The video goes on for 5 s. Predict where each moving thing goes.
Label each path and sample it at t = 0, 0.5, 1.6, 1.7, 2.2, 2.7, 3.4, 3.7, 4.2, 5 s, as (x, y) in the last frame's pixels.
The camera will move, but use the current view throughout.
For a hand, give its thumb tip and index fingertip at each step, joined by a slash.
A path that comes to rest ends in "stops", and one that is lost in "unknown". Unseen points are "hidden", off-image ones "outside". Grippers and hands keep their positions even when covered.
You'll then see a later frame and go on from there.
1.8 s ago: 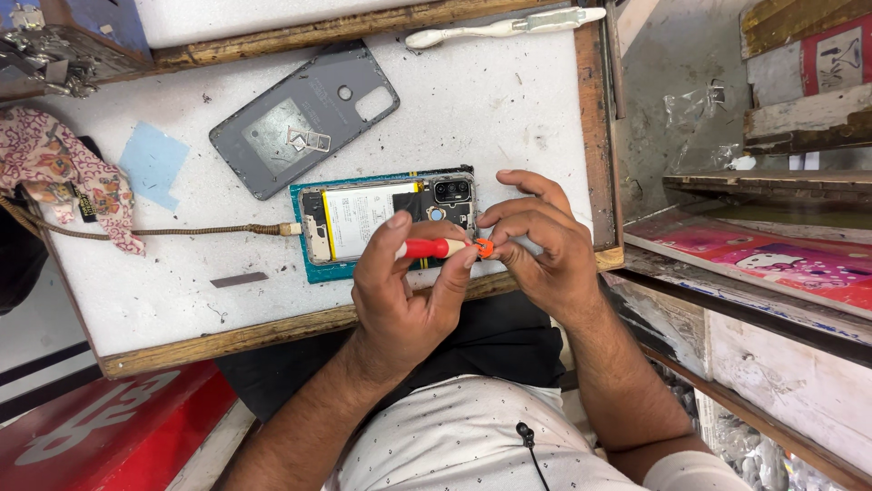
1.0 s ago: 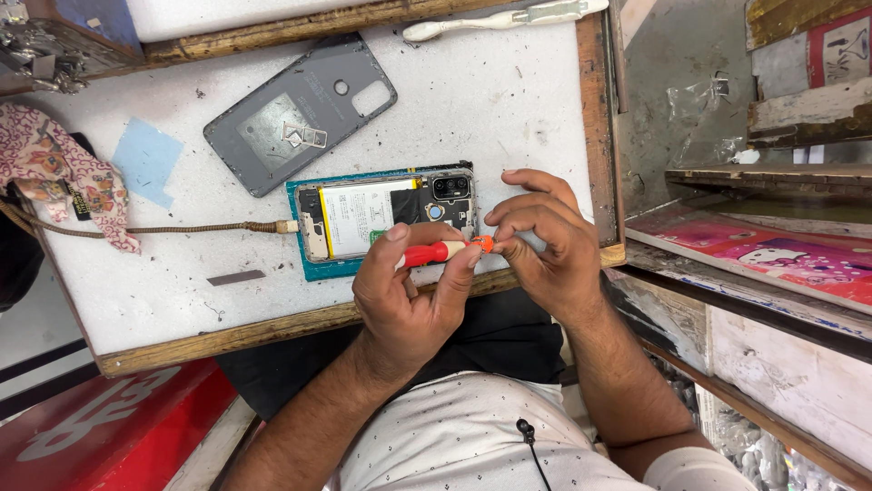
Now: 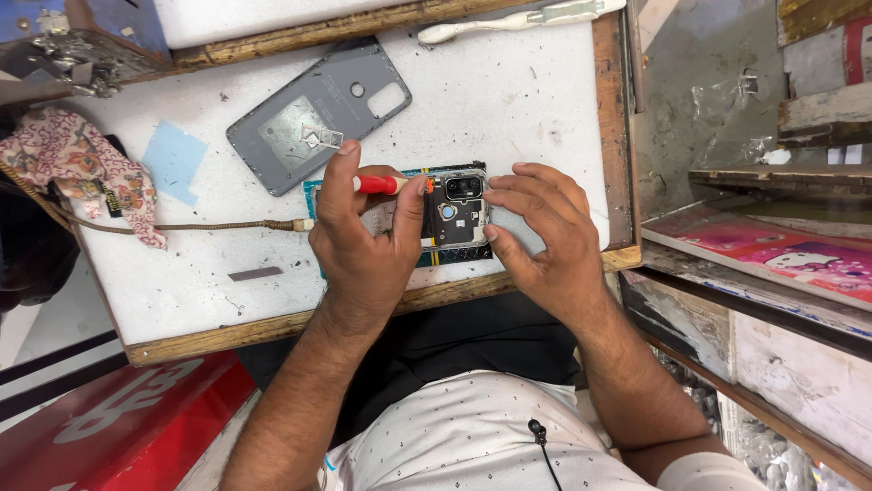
red precision screwdriver: (390, 185) (397, 187) (363, 158) (362, 157) (365, 155) (365, 159) (363, 158) (369, 156) (371, 164) (439, 178)
left hand: (416, 180)/(353, 149) (425, 183)/(366, 159) (377, 161)/(313, 107) (380, 159)/(316, 104) (381, 158)/(316, 104) (377, 162)/(311, 106) (376, 158)/(312, 103) (385, 158)/(322, 103) (385, 166)/(327, 117) (445, 185)/(478, 160)

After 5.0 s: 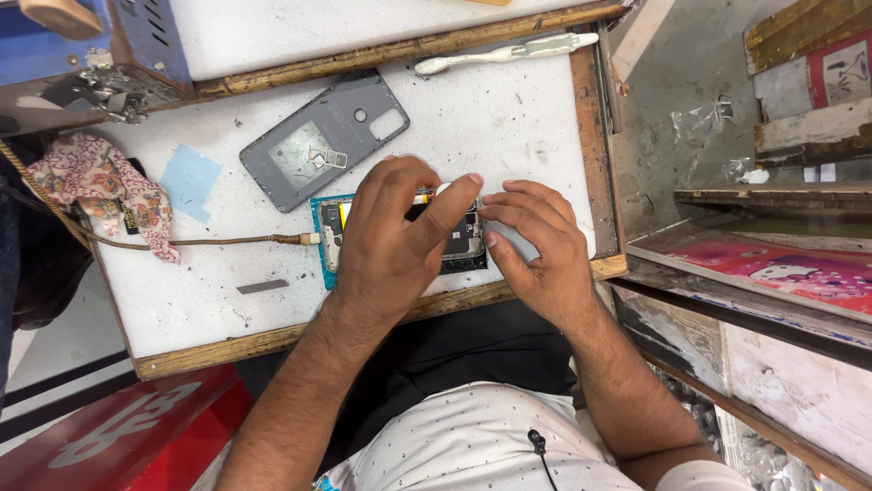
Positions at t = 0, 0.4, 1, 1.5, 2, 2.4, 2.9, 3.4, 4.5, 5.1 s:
red precision screwdriver: (439, 195) hidden hidden hidden hidden (442, 203) (253, 148) (248, 148) (419, 161) (432, 176)
left hand: (443, 202)/(474, 177) (445, 211)/(487, 177) (445, 193)/(456, 158) (443, 198)/(478, 160) (448, 209)/(488, 176) (451, 223)/(486, 196) (281, 144)/(204, 96) (268, 146)/(194, 99) (437, 169)/(396, 109) (452, 182)/(415, 128)
right hand: (487, 235)/(484, 213) (497, 229)/(495, 201) (568, 244)/(622, 215) (493, 236)/(486, 218) (488, 237)/(481, 219) (488, 237)/(485, 219) (489, 231)/(481, 219) (491, 233)/(484, 221) (482, 234)/(484, 196) (480, 233)/(484, 195)

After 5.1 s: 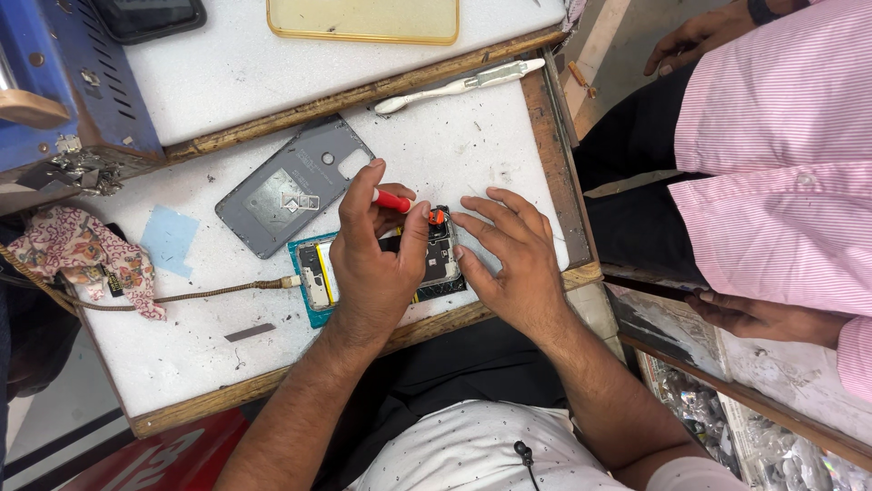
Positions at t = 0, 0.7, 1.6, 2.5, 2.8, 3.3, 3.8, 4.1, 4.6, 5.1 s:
red precision screwdriver: (402, 205) (403, 203) (403, 207) (439, 208) hidden hidden hidden (452, 217) (456, 213) (447, 237)
left hand: (422, 208)/(380, 165) (421, 206)/(379, 162) (422, 207)/(380, 166) (449, 232)/(496, 196) (462, 225)/(501, 186) (462, 229)/(492, 190) (465, 229)/(492, 186) (468, 225)/(506, 188) (471, 226)/(494, 192) (454, 247)/(452, 194)
right hand: (457, 251)/(456, 216) (459, 247)/(458, 209) (460, 249)/(459, 211) (541, 242)/(593, 206) (481, 249)/(471, 228) (474, 246)/(467, 227) (464, 254)/(466, 225) (470, 266)/(461, 221) (472, 263)/(466, 230) (460, 259)/(457, 220)

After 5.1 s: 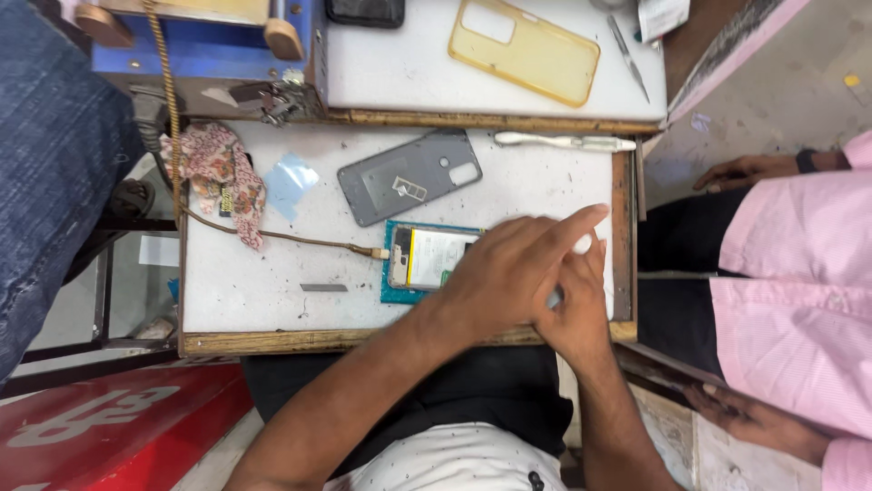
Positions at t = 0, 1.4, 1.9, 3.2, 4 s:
red precision screwdriver: (575, 248) (377, 186) (396, 183) (493, 238) (496, 238)
left hand: (569, 260)/(603, 213) (392, 191)/(361, 134) (409, 187)/(387, 136) (499, 246)/(492, 198) (503, 248)/(497, 202)
right hand: (531, 282)/(540, 247) (509, 294)/(528, 238) (534, 279)/(541, 237) (534, 274)/(526, 260) (556, 272)/(535, 260)

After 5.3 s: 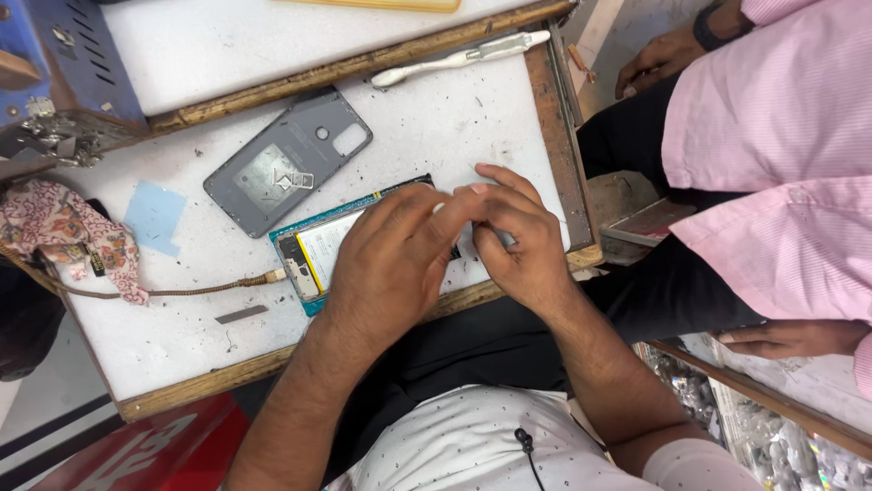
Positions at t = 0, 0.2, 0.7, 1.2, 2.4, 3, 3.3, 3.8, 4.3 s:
red precision screwdriver: (422, 216) (428, 216) (394, 211) (429, 228) (432, 228) (433, 232) (451, 237) (454, 241) hidden
left hand: (449, 231)/(478, 184) (439, 225)/(432, 169) (407, 218)/(367, 163) (443, 236)/(458, 200) (449, 238)/(482, 202) (459, 240)/(486, 219) (455, 258)/(485, 225) (458, 261)/(491, 246) (401, 246)/(395, 226)
right hand: (487, 225)/(462, 212) (480, 228)/(454, 222) (476, 231)/(445, 225) (472, 228)/(453, 224) (461, 235)/(452, 224) (464, 235)/(451, 223) (467, 231)/(450, 220) (460, 233)/(450, 223) (479, 230)/(451, 220)

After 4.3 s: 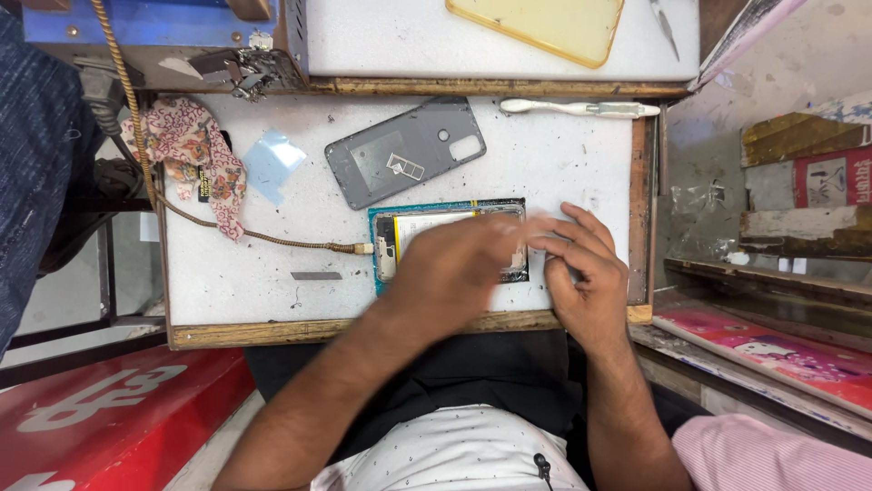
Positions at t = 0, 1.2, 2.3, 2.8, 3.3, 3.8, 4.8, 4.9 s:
red precision screwdriver: hidden (341, 173) (368, 157) (364, 169) (378, 175) (379, 176) (395, 180) (398, 181)
left hand: (501, 248)/(517, 229) (366, 202)/(365, 187) (398, 182)/(393, 166) (402, 189)/(397, 169) (401, 196)/(396, 180) (394, 199)/(387, 194) (408, 202)/(403, 188) (406, 205)/(402, 192)
right hand: (559, 255)/(537, 238) (558, 256)/(537, 240) (416, 183)/(412, 180) (425, 184)/(424, 183) (420, 192)/(420, 183) (425, 200)/(424, 196) stops

